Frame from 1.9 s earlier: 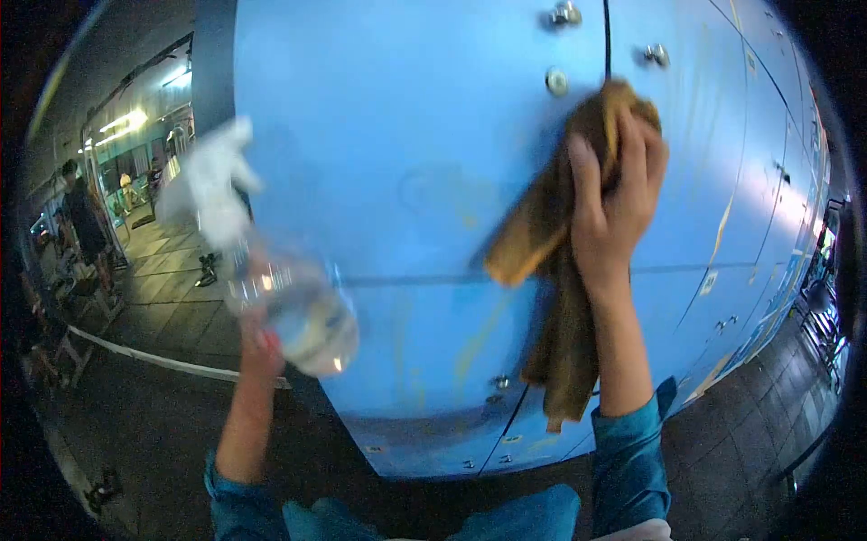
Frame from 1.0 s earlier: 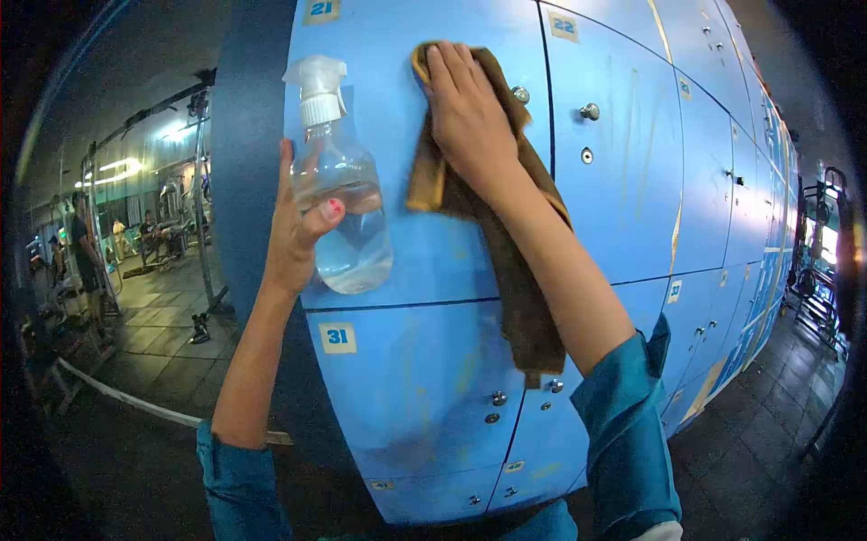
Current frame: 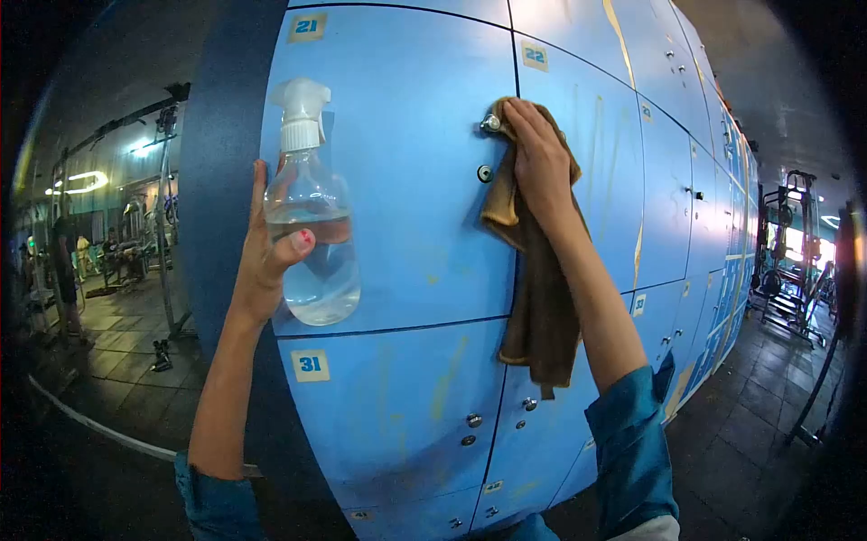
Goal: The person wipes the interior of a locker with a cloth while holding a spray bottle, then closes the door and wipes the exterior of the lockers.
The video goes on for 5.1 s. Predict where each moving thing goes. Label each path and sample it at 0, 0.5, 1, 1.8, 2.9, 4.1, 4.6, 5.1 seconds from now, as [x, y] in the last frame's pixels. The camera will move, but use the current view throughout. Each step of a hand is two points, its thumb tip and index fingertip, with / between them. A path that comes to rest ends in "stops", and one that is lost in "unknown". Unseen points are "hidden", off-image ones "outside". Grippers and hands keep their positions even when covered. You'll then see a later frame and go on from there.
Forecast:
brown cloth with yellow edging: [536, 237] [533, 171] [532, 193] [488, 170] [469, 228] [500, 308] [502, 311] [502, 315]
left hand: [306, 239]/[287, 173] [305, 244]/[289, 174] [315, 243]/[304, 171] [306, 241]/[297, 176] [267, 223]/[295, 214] [276, 243]/[289, 212] [277, 241]/[288, 212] [291, 242]/[294, 196]
right hand: [526, 134]/[510, 104] [492, 49]/[480, 27] [499, 70]/[491, 46] [397, 43]/[399, 8] [362, 187]/[360, 136] [455, 253]/[455, 210] [451, 248]/[458, 200] [455, 254]/[463, 207]

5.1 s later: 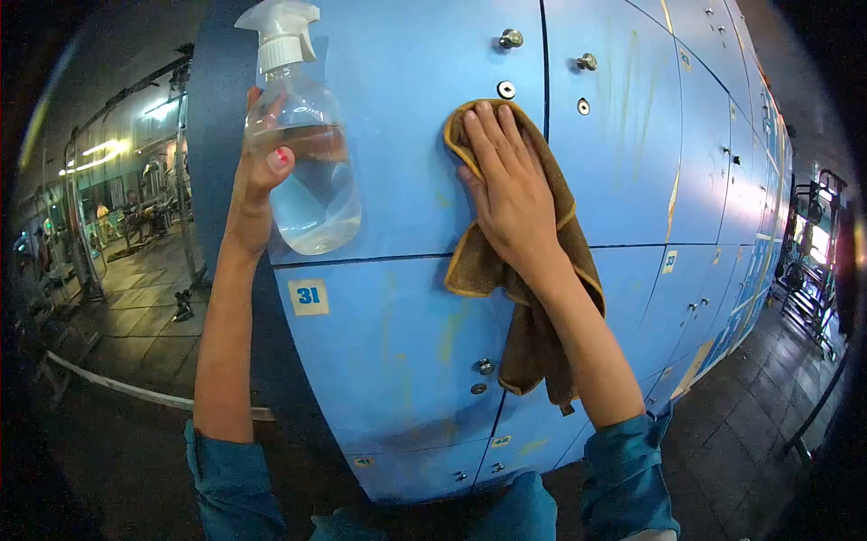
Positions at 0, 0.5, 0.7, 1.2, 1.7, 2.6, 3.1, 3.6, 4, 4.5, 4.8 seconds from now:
clear spray bottle with white trigger: [298, 138] [302, 137] [301, 137] [303, 137] [302, 137] [301, 137] [302, 140] [309, 136] [272, 137] [290, 142] [321, 384]
brown cloth with yellow edging: [522, 246] [518, 266] [515, 265] [519, 271] [494, 296] [472, 305] [455, 328] [462, 306] [404, 283] [418, 317] [452, 399]
left hand: [279, 156]/[291, 115] [286, 150]/[289, 105] [280, 152]/[287, 120] [281, 153]/[299, 114] [287, 160]/[317, 122] [283, 158]/[307, 93] [286, 167]/[306, 100] [297, 154]/[314, 100] [224, 146]/[283, 103] [246, 162]/[269, 129] [307, 397]/[295, 333]
right hand: [470, 174]/[479, 120] [475, 200]/[478, 146] [466, 197]/[475, 140] [464, 201]/[507, 135] [437, 238]/[473, 165] [473, 229]/[483, 171] [452, 274]/[449, 220] [474, 237]/[486, 170] [359, 219]/[353, 154] [472, 237]/[473, 198] [469, 350]/[477, 329]

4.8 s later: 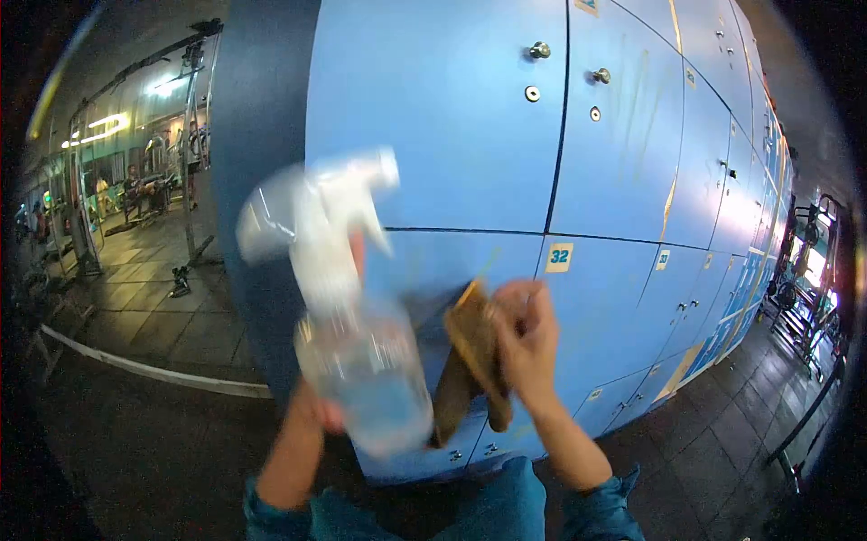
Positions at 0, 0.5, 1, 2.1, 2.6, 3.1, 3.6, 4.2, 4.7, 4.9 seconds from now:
clear spray bottle with white trigger: [355, 338] [437, 433] [508, 370] [481, 380] [444, 392] [379, 370] [360, 345] stops
brown cloth with yellow edging: [474, 354] [411, 409] [405, 438] [417, 364] [479, 333] [518, 288] [499, 270] [413, 281] [502, 275] [466, 260]
left hand: [344, 347]/[330, 291] [461, 477]/[433, 416] [443, 448]/[415, 415] [492, 449]/[436, 353] [448, 440]/[460, 351] [380, 405]/[380, 330] [376, 369]/[369, 316] stops
right hand: [491, 310]/[499, 292] [461, 443]/[464, 376] [522, 323]/[521, 297] [468, 357]/[464, 333] [516, 331]/[490, 265] [605, 195]/[586, 193] [525, 175]/[537, 158] [359, 215]/[332, 174] [542, 172]/[548, 137] [467, 161]/[465, 119]

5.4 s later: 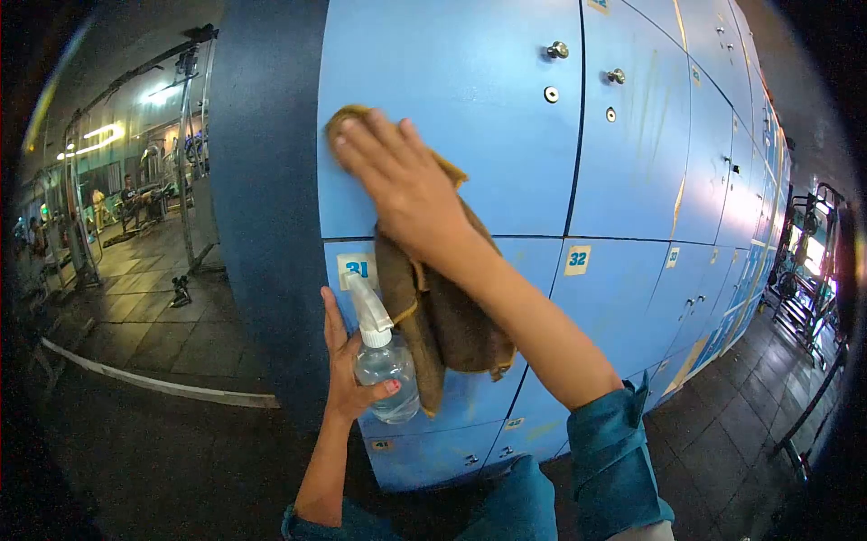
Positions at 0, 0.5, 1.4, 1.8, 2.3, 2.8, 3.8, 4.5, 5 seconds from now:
brown cloth with yellow edging: [427, 270] [528, 244] [439, 187] [434, 195] [416, 173] [505, 92] [415, 95] [448, 232] [489, 261]
right hand: [378, 182]/[347, 142] [553, 134]/[566, 97] [398, 61]/[351, 33] [391, 89]/[352, 55] [372, 47]/[327, 20] outside outside [378, 178]/[331, 150] [450, 170]/[419, 136]

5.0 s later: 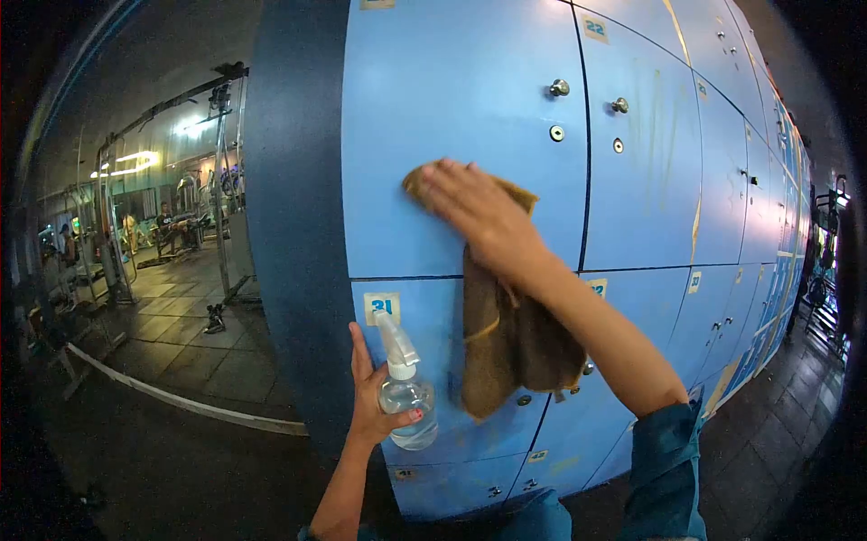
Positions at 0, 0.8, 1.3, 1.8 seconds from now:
brown cloth with yellow edging: [501, 298] [520, 291] [472, 319] [554, 281]
right hand: [463, 214]/[433, 184] [527, 206]/[519, 157] [396, 271]/[365, 245] [582, 175]/[574, 133]

